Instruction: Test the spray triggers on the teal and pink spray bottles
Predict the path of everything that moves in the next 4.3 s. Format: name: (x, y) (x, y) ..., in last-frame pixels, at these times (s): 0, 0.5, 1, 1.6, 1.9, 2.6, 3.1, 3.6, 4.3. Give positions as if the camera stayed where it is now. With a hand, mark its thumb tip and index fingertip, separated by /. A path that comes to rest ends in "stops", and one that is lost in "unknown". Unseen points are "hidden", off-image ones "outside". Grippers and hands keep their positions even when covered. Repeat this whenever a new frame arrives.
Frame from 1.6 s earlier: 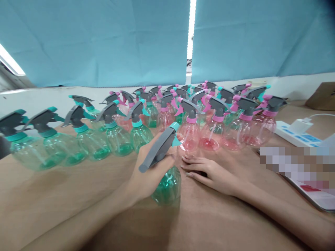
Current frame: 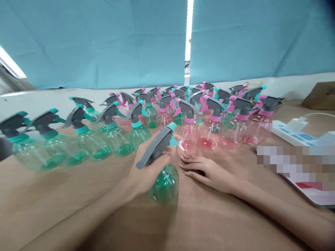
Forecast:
teal spray bottle: (163, 171) (163, 171) (164, 171) (161, 153) (162, 141) (163, 132) (163, 129) stops
pink spray bottle: (188, 130) (188, 130) (188, 130) (188, 130) (188, 130) (188, 130) (188, 130) (188, 130) (189, 163)
right hand: (189, 175)/(179, 169) (184, 185)/(177, 164) (158, 205)/(167, 156) (155, 170)/(162, 140) (157, 153)/(167, 138) (159, 142)/(168, 129) (176, 140)/(178, 134) (181, 131)/(190, 117) (189, 175)/(192, 154)

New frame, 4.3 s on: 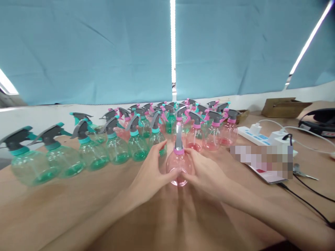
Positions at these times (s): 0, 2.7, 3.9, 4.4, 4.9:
pink spray bottle: (179, 159) (165, 172) hidden (165, 173) (166, 170)
left hand: (178, 167)/(167, 143) (168, 162)/(164, 162) unknown
right hand: (179, 169)/(181, 153) (184, 175)/(177, 162) stops

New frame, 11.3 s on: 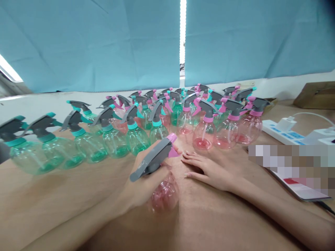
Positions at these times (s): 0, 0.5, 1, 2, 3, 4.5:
pink spray bottle: hidden hidden (164, 181) (187, 154) (180, 131) (184, 123)
pink spray bottle: (205, 128) (205, 128) (205, 128) (205, 128) (205, 128) (209, 134)
right hand: (187, 178)/(180, 160) (187, 178)/(180, 160) (186, 179)/(180, 162) (183, 167)/(188, 144) (181, 139)/(186, 129) (201, 138)/(211, 123)

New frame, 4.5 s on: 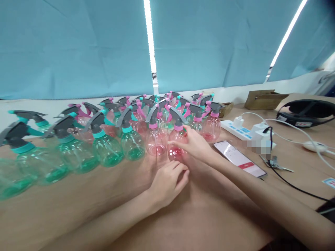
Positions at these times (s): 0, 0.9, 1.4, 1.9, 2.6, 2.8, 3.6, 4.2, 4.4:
pink spray bottle: (177, 138) (144, 191) (131, 190) (132, 186) (133, 187) (135, 183) stops
left hand: (185, 171)/(187, 175) (150, 161)/(149, 160) (142, 171)/(143, 169) (143, 170)/(139, 171) (143, 170)/(146, 169) (143, 169)/(148, 163) (144, 167)/(139, 168) (144, 169)/(141, 169) (145, 166)/(140, 168)
right hand: (171, 142)/(181, 127) (148, 232)/(151, 173) (170, 166)/(165, 163) (169, 169)/(164, 161) stops

